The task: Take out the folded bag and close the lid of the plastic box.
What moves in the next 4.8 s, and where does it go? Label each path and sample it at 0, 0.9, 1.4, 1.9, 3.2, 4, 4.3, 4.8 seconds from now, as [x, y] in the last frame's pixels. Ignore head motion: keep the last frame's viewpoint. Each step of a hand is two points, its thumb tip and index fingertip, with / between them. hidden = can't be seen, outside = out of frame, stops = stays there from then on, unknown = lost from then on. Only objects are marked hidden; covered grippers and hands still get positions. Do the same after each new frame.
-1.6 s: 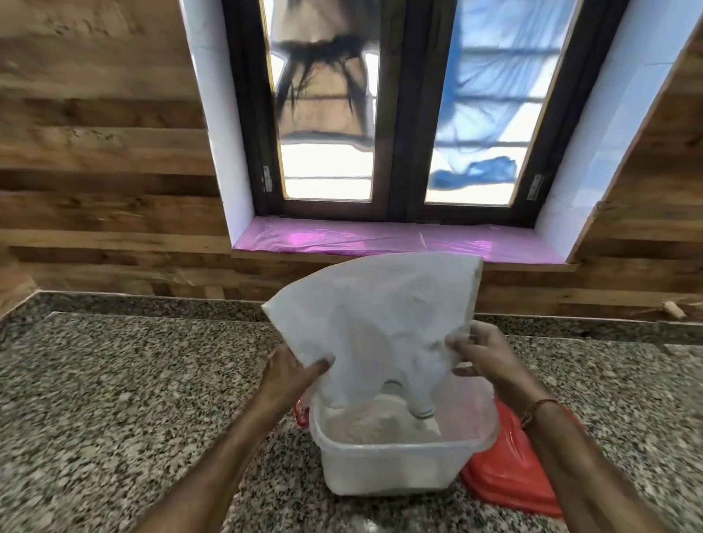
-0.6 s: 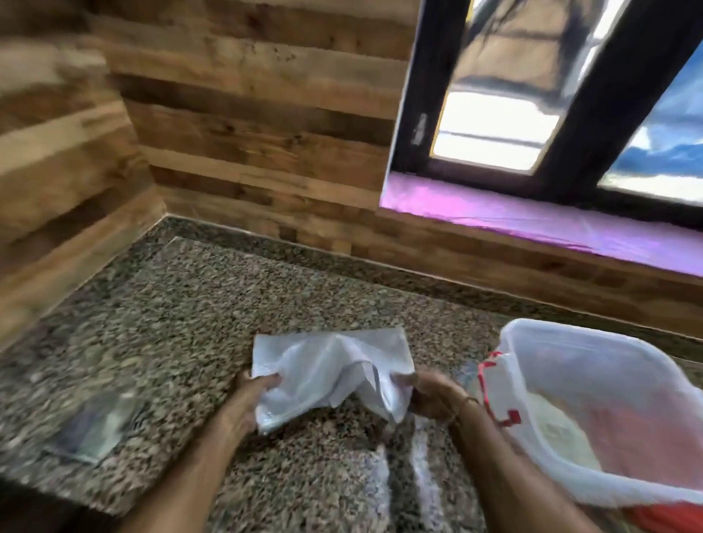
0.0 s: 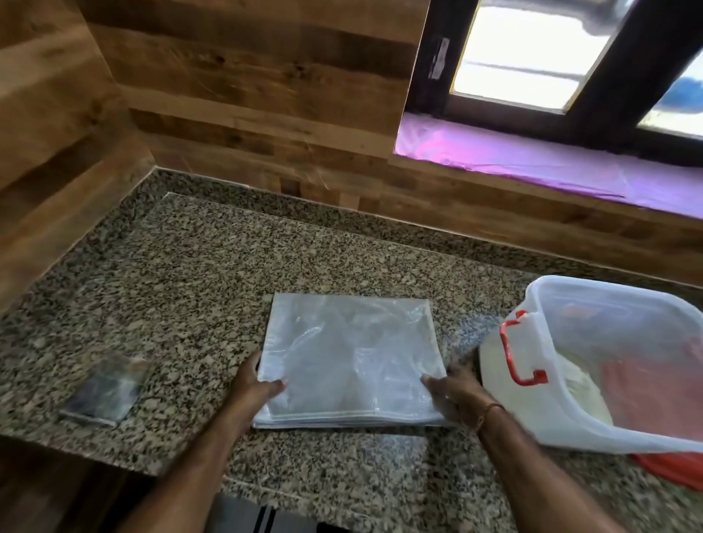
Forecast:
white plastic bag: [349, 360] [366, 372] stops
translucent plastic box: [599, 368] [599, 368] [599, 368] [599, 368] [599, 368] [604, 445] [600, 442] [593, 370]
red plastic lid: [672, 464] [672, 464] [672, 464] [685, 425] [656, 369] [662, 376] [657, 371] [656, 299]
left hand: [288, 383]/[265, 354] [449, 298]/[415, 257] outside outside [614, 343]/[521, 311] [606, 343]/[541, 322] [597, 338]/[544, 303] [596, 271]/[577, 271]
right hand: [421, 384]/[423, 382] [503, 304]/[516, 279] outside outside outside outside outside outside/[702, 320]

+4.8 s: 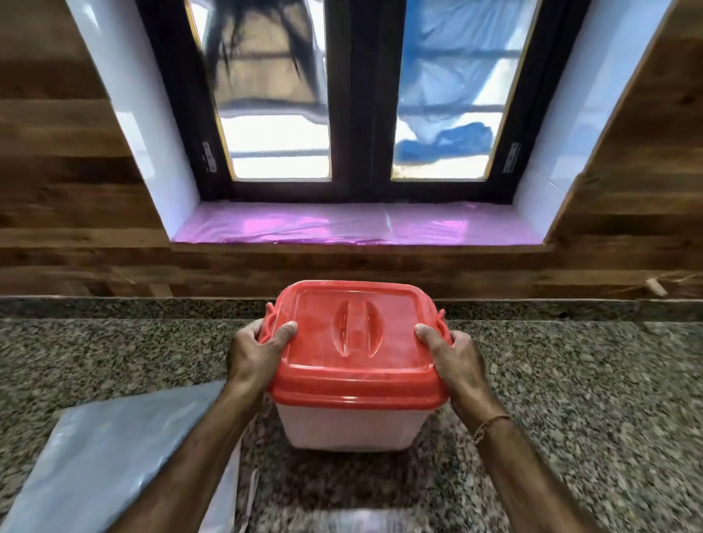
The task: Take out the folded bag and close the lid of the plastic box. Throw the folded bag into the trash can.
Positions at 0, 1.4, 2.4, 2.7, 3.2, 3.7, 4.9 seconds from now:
white plastic bag: [115, 462] [115, 462] [144, 492] [138, 501] [97, 418] [115, 512] [126, 460]
translucent plastic box: [354, 415] [372, 338] stops
red plastic lid: [356, 335] [354, 285] stops
left hand: [294, 322]/[288, 325] [121, 472]/[74, 453] [110, 467]/[95, 446] [97, 473]/[91, 483] [29, 389]/[43, 414] [85, 509]/[63, 454] [92, 448]/[92, 452]
right hand: [417, 322]/[423, 342] [210, 470]/[243, 462] [216, 485]/[215, 483] [219, 468]/[217, 484] [186, 384]/[192, 399] [200, 502]/[209, 525] [171, 447]/[170, 455]

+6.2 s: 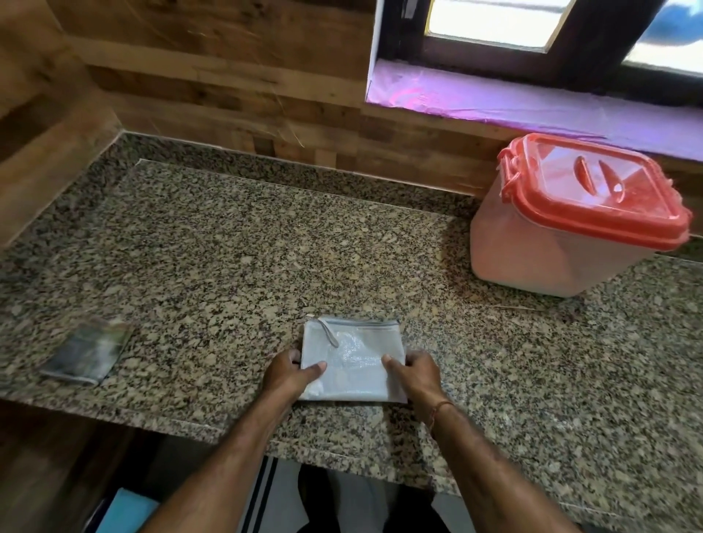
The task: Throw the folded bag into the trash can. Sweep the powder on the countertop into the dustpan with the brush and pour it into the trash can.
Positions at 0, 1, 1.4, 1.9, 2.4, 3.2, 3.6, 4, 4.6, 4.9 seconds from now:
white plastic bag: [351, 360] outside outside outside outside stops
blue dustpan: [126, 513] [126, 513] [126, 513] outside [128, 525] outside outside outside outside outside
small gray cleaning cloth: [88, 352] [88, 352] [88, 352] [88, 352] [88, 352] [88, 352] [128, 340] [329, 406] [408, 410] [313, 328]
left hand: [325, 365]/[312, 360] outside outside outside outside [70, 422]/[36, 406] [140, 361]/[127, 334] [327, 419]/[335, 401] [406, 426]/[405, 407] [319, 333]/[308, 323]
right hand: [385, 357]/[388, 363] outside outside outside [199, 524]/[209, 516] [193, 527]/[204, 517] outside/[233, 529] outside outside outside

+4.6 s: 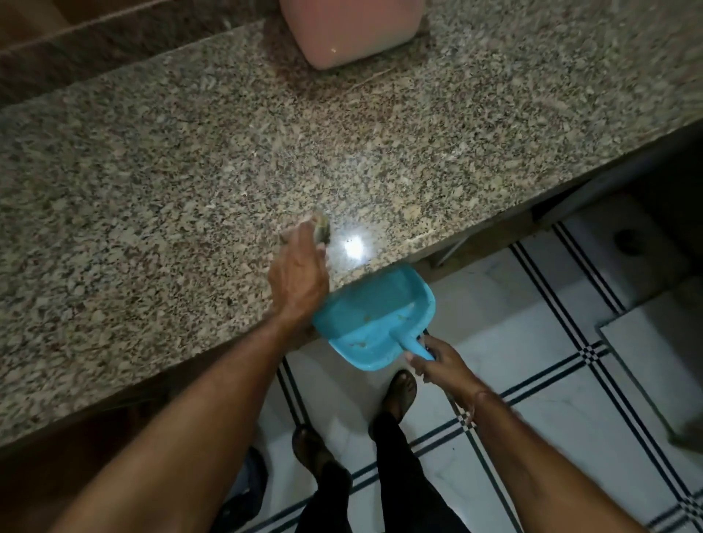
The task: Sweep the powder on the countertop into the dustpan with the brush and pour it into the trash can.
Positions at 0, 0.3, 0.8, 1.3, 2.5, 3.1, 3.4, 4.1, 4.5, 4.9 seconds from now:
blue dustpan: [376, 319] [399, 302] [394, 281] [393, 264] [497, 221] [565, 198] [590, 197] [591, 202] [524, 237] [468, 264]
small gray cleaning cloth: [312, 229] [179, 224] [257, 161] [318, 143] [345, 72] [498, 110] [455, 59] [566, 147] [436, 220] [356, 139]
left hand: [318, 242]/[310, 230] [185, 221]/[170, 221] [251, 163]/[245, 157] [314, 139]/[319, 135] [357, 71]/[344, 70] [510, 104]/[502, 101] [462, 60]/[452, 51] [574, 142]/[568, 140] [442, 222]/[445, 215] [354, 134]/[352, 128]
right hand: [404, 355]/[414, 357] [422, 346]/[427, 348] [436, 337]/[434, 334] [430, 326]/[429, 323] [498, 307]/[494, 300] [539, 295]/[533, 287] [556, 297]/[548, 297] [555, 309]/[549, 307] [506, 335]/[501, 329] [475, 352]/[471, 347]

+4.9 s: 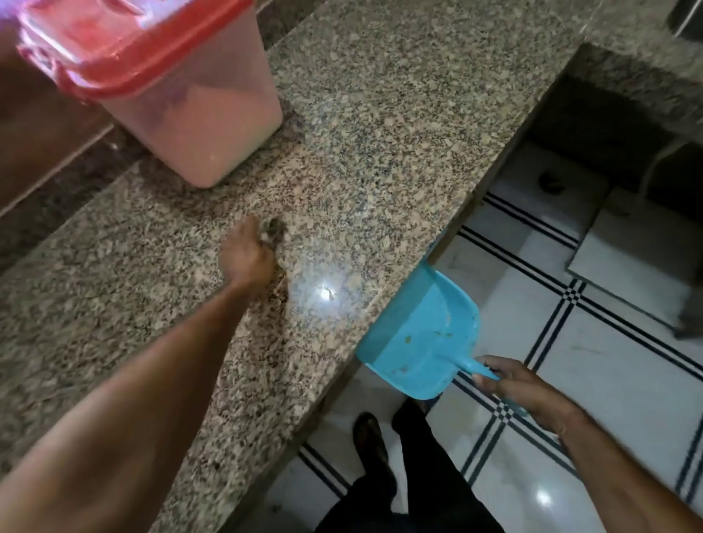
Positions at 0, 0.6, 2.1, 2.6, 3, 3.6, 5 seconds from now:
blue dustpan: [423, 332] [435, 306] [422, 332] [426, 328] [431, 329] [426, 327] [424, 329]
small gray cleaning cloth: [270, 231] [340, 201] [256, 341] [365, 266] [392, 267] [404, 282] [398, 289]
left hand: [265, 232]/[261, 226] [340, 207]/[332, 200] [254, 346]/[254, 348] [363, 271]/[357, 280] [389, 282]/[380, 265] [402, 294]/[397, 287] [397, 304]/[389, 298]
right hand: [473, 378]/[467, 374] [480, 340]/[474, 339] [481, 358]/[480, 360] [482, 353]/[476, 354] [477, 351]/[478, 351] [464, 350]/[460, 349] [466, 353]/[461, 352]

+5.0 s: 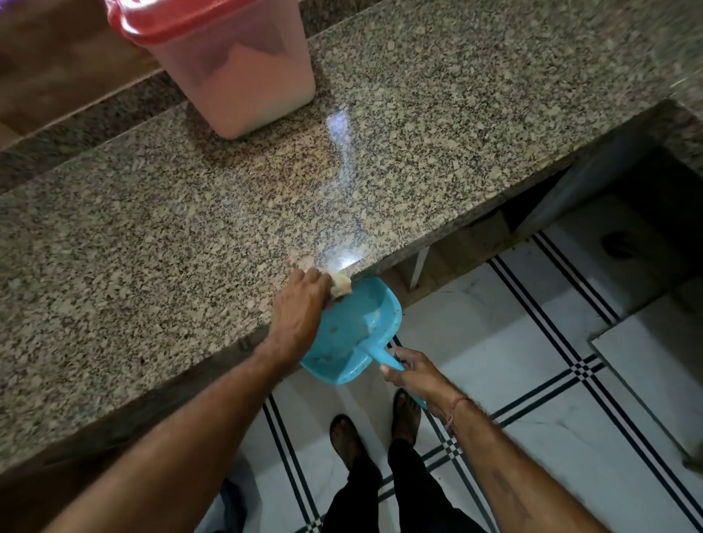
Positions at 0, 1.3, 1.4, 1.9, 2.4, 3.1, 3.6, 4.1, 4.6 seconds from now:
blue dustpan: [354, 330] [193, 488] outside outside outside outside outside stops
small gray cleaning cloth: [337, 285] [157, 529] outside outside outside outside outside outside outside
left hand: [330, 297]/[326, 289] [153, 526]/[163, 525] outside outside outside outside outside outside outside
right hand: [381, 367]/[377, 364] [242, 509]/[254, 500] outside outside outside/[206, 524] [210, 530]/[215, 522] outside outside outside

